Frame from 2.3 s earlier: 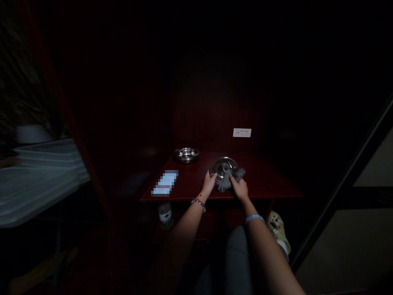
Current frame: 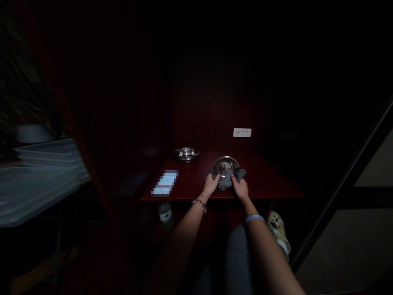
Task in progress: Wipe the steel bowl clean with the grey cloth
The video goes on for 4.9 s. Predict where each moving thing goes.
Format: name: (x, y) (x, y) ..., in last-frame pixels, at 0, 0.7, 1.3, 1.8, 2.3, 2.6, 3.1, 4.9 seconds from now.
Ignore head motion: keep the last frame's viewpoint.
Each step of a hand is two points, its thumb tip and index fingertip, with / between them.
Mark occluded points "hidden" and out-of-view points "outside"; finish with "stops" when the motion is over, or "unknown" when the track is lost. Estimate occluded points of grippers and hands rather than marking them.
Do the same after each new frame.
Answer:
left hand: (220, 176)/(220, 176) (217, 174)/(214, 166) (216, 170)/(218, 172) (220, 174)/(218, 170) unknown

